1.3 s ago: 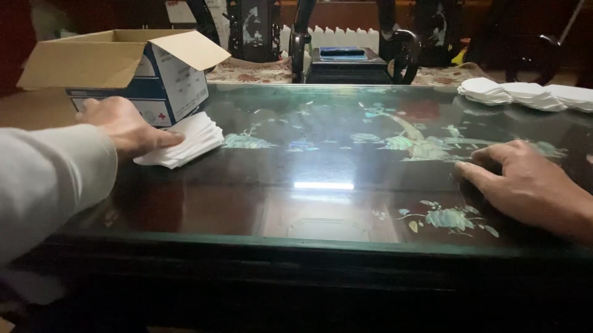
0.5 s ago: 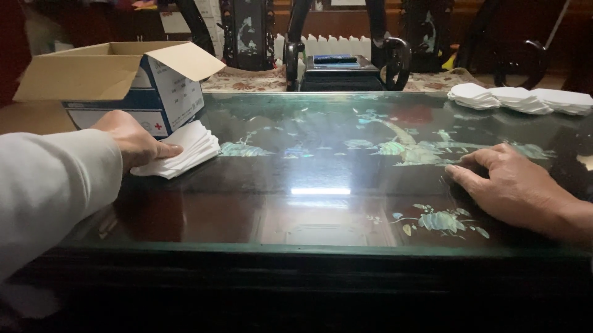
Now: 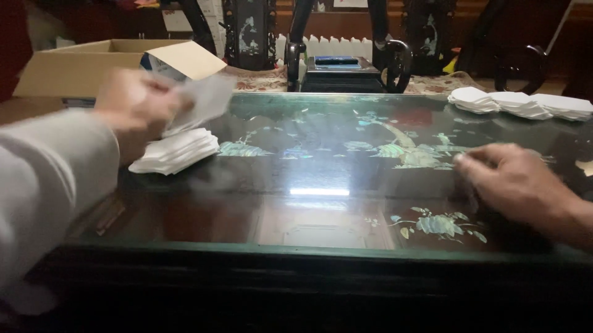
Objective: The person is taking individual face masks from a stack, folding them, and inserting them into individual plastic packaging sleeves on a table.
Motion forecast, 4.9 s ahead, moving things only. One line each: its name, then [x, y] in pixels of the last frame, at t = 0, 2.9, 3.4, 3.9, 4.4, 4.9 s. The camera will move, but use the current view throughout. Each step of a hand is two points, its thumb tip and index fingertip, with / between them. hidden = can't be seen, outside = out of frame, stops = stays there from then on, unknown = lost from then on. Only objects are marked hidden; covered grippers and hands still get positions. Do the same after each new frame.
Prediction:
white face mask: [199, 102] [361, 162] [386, 166] [357, 170] hidden hidden
blue and white plastic mask pouch: hidden hidden [421, 170] [400, 196] [408, 189] [414, 190]
left hand: [189, 106]/[182, 98] [348, 150]/[337, 154] [365, 164]/[373, 158] [352, 151]/[374, 150] [370, 177]/[377, 169] [367, 183]/[356, 172]

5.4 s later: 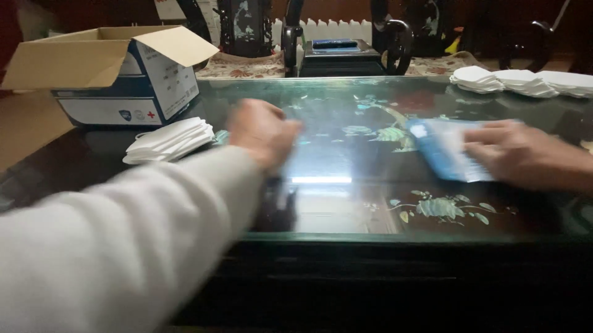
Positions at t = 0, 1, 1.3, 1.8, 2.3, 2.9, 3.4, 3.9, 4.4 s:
white face mask: [169, 133] [274, 48] [356, 123] [356, 128] [362, 113] [360, 150] [364, 150] [374, 148] [363, 161]
blue and white plastic mask pouch: [461, 150] [527, 133] [527, 133] [527, 133] [527, 133] [527, 133] [520, 134] [408, 144] [382, 160]
left hand: [292, 130]/[288, 129] [242, 61]/[237, 60] [329, 108]/[337, 119] [352, 150]/[360, 154] [345, 149]/[353, 145] [344, 142]/[346, 137] [347, 139]/[349, 139] [368, 136]/[369, 138] [356, 137]/[376, 136]
right hand: [467, 147]/[474, 170] [470, 81]/[470, 70] [361, 124]/[358, 131] [359, 143]/[354, 145] [379, 142]/[369, 141] [401, 116]/[409, 122] [515, 139]/[523, 147] [418, 131]/[413, 144] [388, 127]/[389, 144]

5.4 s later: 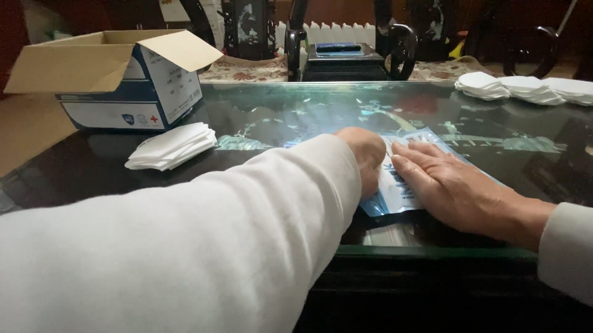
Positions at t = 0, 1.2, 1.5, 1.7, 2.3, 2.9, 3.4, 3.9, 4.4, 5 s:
white face mask: [170, 140] [170, 140] [183, 136] [177, 139] [328, 94] [358, 137] [367, 132] [367, 163] [366, 163] [387, 163]
blue and white plastic mask pouch: [408, 176] [538, 157] [537, 158] [536, 160] [537, 158] [537, 158] [537, 158] [537, 158] [524, 153] [429, 166]
left hand: [368, 174]/[362, 180] [280, 129]/[283, 125] [173, 147]/[173, 150] [163, 158]/[149, 150] [294, 99]/[294, 102] [349, 153]/[357, 156] [344, 157]/[353, 150] [348, 154]/[351, 151] [352, 151]/[354, 154] [379, 152]/[377, 153]
right hand: [395, 160]/[388, 144] [542, 156]/[537, 145] [546, 154]/[543, 141] [544, 154]/[542, 141] [523, 109]/[535, 102] [364, 148]/[364, 151] [368, 156]/[364, 148] [396, 151]/[389, 135] [507, 157]/[525, 153] [420, 148]/[414, 160]

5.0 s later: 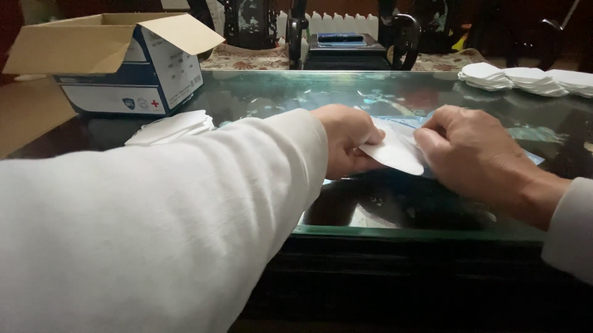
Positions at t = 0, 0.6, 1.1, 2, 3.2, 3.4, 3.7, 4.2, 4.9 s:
white face mask: [391, 148] [369, 151] hidden hidden hidden hidden hidden hidden hidden
white face mask: [170, 126] [170, 126] [170, 126] [170, 126] [173, 122] [176, 94] [323, 77] [368, 128] [366, 131]
blue and white plastic mask pouch: [435, 143] [409, 150] [412, 156] [416, 160] [521, 147] [521, 147] [537, 127] stops
left hand: [382, 138]/[380, 140] [384, 120]/[392, 133] [390, 150]/[375, 148] [366, 145]/[350, 139] [175, 140]/[144, 112] [173, 110]/[150, 94] [301, 82]/[298, 94] [357, 125]/[356, 128] [353, 142]/[360, 146]
right hand: [424, 133]/[418, 146] [399, 130]/[391, 145] [405, 137]/[407, 125] [391, 147]/[376, 149] [526, 144]/[529, 136] [522, 147]/[530, 136] [489, 87]/[484, 91] [375, 131]/[378, 129] [368, 138]/[369, 141]

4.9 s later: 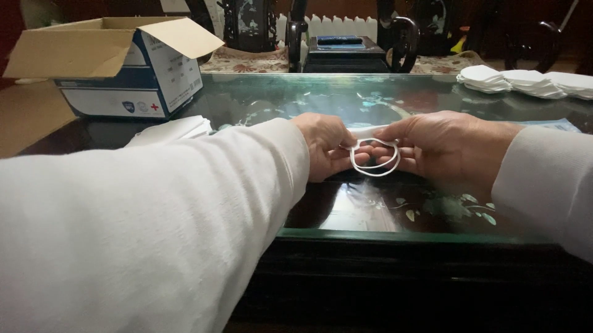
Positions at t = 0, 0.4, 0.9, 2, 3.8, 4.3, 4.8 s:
white face mask: [366, 132] [364, 114] [375, 122] [375, 142] [359, 145] [355, 150] hidden
blue and white plastic mask pouch: [542, 128] [542, 128] [542, 128] [542, 128] [397, 135] [383, 154] [391, 156]
left hand: [354, 143]/[360, 148] [350, 145]/[365, 144] [354, 139]/[361, 140] [373, 159]/[357, 146] [356, 131]/[360, 130] [351, 154]/[348, 154] [374, 163]/[377, 145]
right hand: [368, 139]/[369, 142] [372, 143]/[372, 142] [396, 120]/[370, 127] [385, 139]/[387, 139] [394, 118]/[396, 129] [364, 123]/[378, 149] [385, 130]/[389, 116]

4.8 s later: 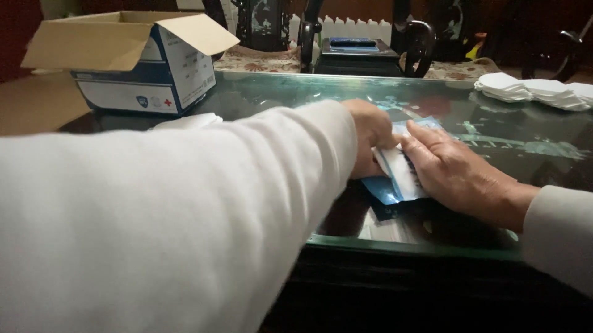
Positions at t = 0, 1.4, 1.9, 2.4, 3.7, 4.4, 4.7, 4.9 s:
white face mask: [188, 121] [188, 121] [178, 125] [335, 110] [359, 118] [383, 125] [389, 123] [385, 139]
blue and white plastic mask pouch: [408, 164] [537, 158] [535, 156] [574, 146] [574, 146] [574, 146] [574, 146] hidden
left hand: [387, 170]/[391, 152] [193, 125]/[174, 121] [179, 143]/[148, 119] [294, 94]/[290, 102] [236, 77]/[236, 110] [364, 148]/[381, 153] [355, 149]/[367, 146] [345, 139]/[368, 146]
right hand: [402, 137]/[405, 122] [542, 153]/[540, 154] [538, 150]/[544, 142] [508, 90]/[496, 97] [385, 104]/[381, 108] [389, 150]/[388, 146] [413, 125]/[390, 140] [395, 146]/[385, 146]

